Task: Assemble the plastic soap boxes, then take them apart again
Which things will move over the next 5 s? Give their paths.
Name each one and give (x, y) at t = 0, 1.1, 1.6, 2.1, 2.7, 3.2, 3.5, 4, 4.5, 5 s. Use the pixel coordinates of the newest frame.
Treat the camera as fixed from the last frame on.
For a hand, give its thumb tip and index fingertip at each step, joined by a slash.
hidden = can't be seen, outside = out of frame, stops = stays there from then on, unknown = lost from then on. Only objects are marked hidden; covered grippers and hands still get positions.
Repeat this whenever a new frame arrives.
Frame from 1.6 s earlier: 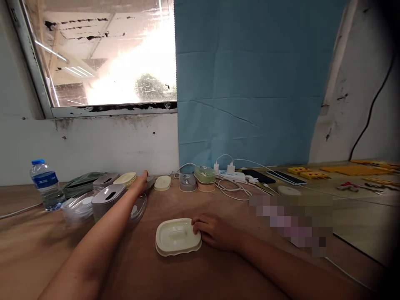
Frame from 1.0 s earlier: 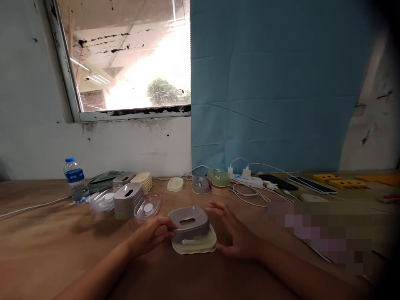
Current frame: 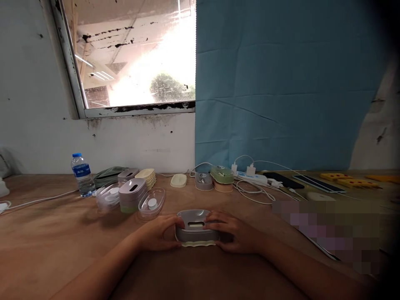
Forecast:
clear soap box lid with sticker: (152, 203) (152, 203) (152, 203) (153, 202) (155, 195) (184, 209) (197, 219) (197, 218) (198, 224) (198, 223)
left hand: (180, 248)/(185, 229) (175, 236)/(184, 227) (137, 195)/(138, 190) (153, 213)/(159, 209) (150, 190)/(144, 187) (165, 201)/(160, 198) (174, 209)/(169, 209) (175, 208)/(175, 200) (181, 223)/(184, 213) (180, 229)/(186, 212)
right hand: (220, 243)/(204, 229) (228, 251)/(204, 237) (225, 247)/(204, 237) (224, 247)/(204, 237) (225, 251)/(204, 237) (220, 240)/(209, 227) (214, 238)/(207, 220) (212, 241)/(202, 215) (217, 252)/(201, 217) (219, 253)/(202, 218)

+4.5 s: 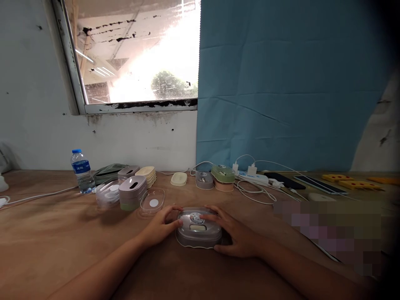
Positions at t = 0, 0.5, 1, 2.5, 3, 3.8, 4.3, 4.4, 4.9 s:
cream soap box base: (198, 245) (199, 245) (199, 245) (193, 252) (194, 252) (196, 251) (196, 251) stops
left hand: (182, 221)/(184, 211) (181, 228)/(187, 210) (181, 229)/(186, 211) (178, 227)/(187, 210) (178, 243)/(186, 210) (178, 250)/(186, 211) (178, 250)/(185, 211) (178, 251)/(185, 211) (180, 246)/(185, 210)
right hand: (218, 251)/(202, 216) (219, 252)/(203, 217) (219, 251)/(203, 217) (213, 259)/(198, 225) (214, 256)/(199, 224) (215, 252)/(200, 223) (220, 261)/(201, 222) stops

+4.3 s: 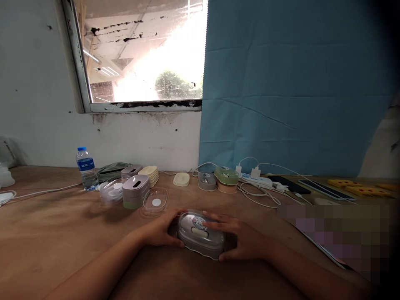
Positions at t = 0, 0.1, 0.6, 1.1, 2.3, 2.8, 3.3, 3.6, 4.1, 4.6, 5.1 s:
grey slotted soap box tray: (201, 235) (201, 235) (200, 232) (197, 175) (207, 174) stops
clear soap box lid with sticker: (201, 227) (201, 227) (201, 225) (197, 170) (207, 169) stops
cream soap box base: (181, 179) (181, 179) (181, 179) (181, 179) (180, 178) (180, 179) (189, 224) (194, 236) (193, 246) (195, 251) (194, 253)
grey slotted soap box tray: (136, 184) (136, 184) (136, 184) (136, 184) (136, 184) (137, 181) (138, 183) (139, 178) (192, 225) (193, 234) (193, 235)
left hand: (181, 250)/(188, 211) (181, 250)/(188, 211) (183, 246)/(188, 210) (173, 214)/(177, 209) (154, 198)/(156, 197) (143, 192)/(145, 187) (141, 190)/(143, 185) (143, 187)/(143, 183) (185, 240)/(187, 229) (182, 240)/(187, 233) (166, 203)/(162, 204)
right hand: (224, 263)/(204, 223) (224, 262)/(204, 223) (222, 261)/(204, 223) (198, 185)/(198, 169) (177, 187)/(177, 183) (182, 189)/(181, 186) (212, 228)/(208, 232) (217, 227)/(209, 232) (220, 231)/(209, 209) (216, 255)/(198, 217) (215, 252)/(199, 218)

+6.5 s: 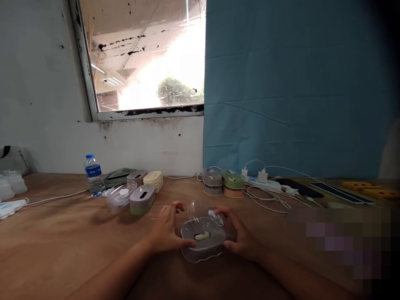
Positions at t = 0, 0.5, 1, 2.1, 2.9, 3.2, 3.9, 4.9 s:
grey slotted soap box tray: (202, 238) (201, 238) (199, 238) (196, 217) (192, 186) stops
clear soap box lid with sticker: (207, 221) (201, 228) (200, 229) (196, 210) (193, 180) stops
grey slotted soap box tray: (143, 196) (143, 196) (143, 196) (143, 196) (144, 194) (145, 195) (210, 231) (210, 230)
left hand: (193, 247)/(185, 209) (185, 260)/(182, 209) (178, 258)/(184, 209) (174, 219)/(177, 207) (148, 199)/(150, 195) (149, 200)/(149, 196) (198, 245)/(202, 234) (154, 181)/(157, 178)
right hand: (225, 242)/(216, 215) (215, 248)/(204, 223) (211, 253)/(199, 224) (208, 231)/(200, 209) (191, 195)/(190, 185) (200, 226)/(193, 215) (229, 253)/(214, 233) (228, 253)/(220, 241)

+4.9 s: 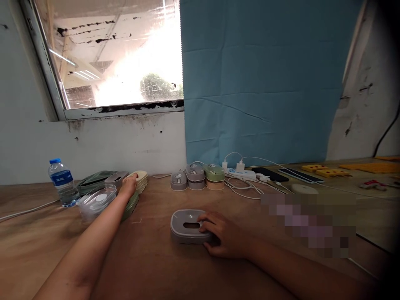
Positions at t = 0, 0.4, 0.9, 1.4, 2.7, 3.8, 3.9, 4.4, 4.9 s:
grey slotted soap box tray: (191, 226) (192, 204) (191, 212) (192, 227) (191, 230) stops
cream soap box base: (138, 176) (161, 192) (192, 235) (192, 244) (189, 246) stops
clear soap box lid with sticker: (97, 203) (97, 203) (97, 203) (97, 203) (97, 203) (110, 182) (129, 185) (186, 205) (189, 222)
left hand: (135, 182)/(139, 178) (158, 201)/(155, 199) (172, 240)/(165, 220) (173, 249)/(181, 227) (126, 198)/(127, 192) (109, 188)/(109, 185) (124, 189)/(122, 188) (174, 219)/(169, 218) (172, 233)/(171, 206)
right hand: (209, 244)/(202, 234) (210, 224)/(203, 214) (206, 229)/(201, 220) (213, 248)/(201, 233) (212, 249)/(201, 237) (212, 248)/(203, 238) (212, 248)/(202, 237) (202, 247)/(201, 203) (203, 254)/(200, 209)

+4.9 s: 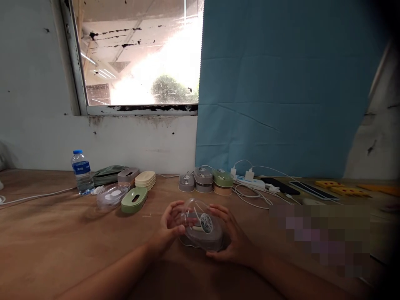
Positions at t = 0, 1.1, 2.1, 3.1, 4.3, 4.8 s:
grey slotted soap box tray: (201, 231) (201, 230) (201, 227) (169, 194) (187, 177) (187, 177)
clear soap box lid with sticker: (200, 222) (201, 222) (201, 219) (169, 189) (187, 173) (187, 173)
left hand: (186, 229)/(183, 205) (186, 218)/(182, 212) (179, 216)/(179, 210) (150, 201)/(148, 199) (137, 194)/(138, 193) (148, 181)/(150, 176)
right hand: (211, 253)/(211, 211) (217, 240)/(207, 212) (212, 249)/(205, 214) (170, 207)/(168, 191) (184, 201)/(177, 192) (221, 244)/(213, 243)

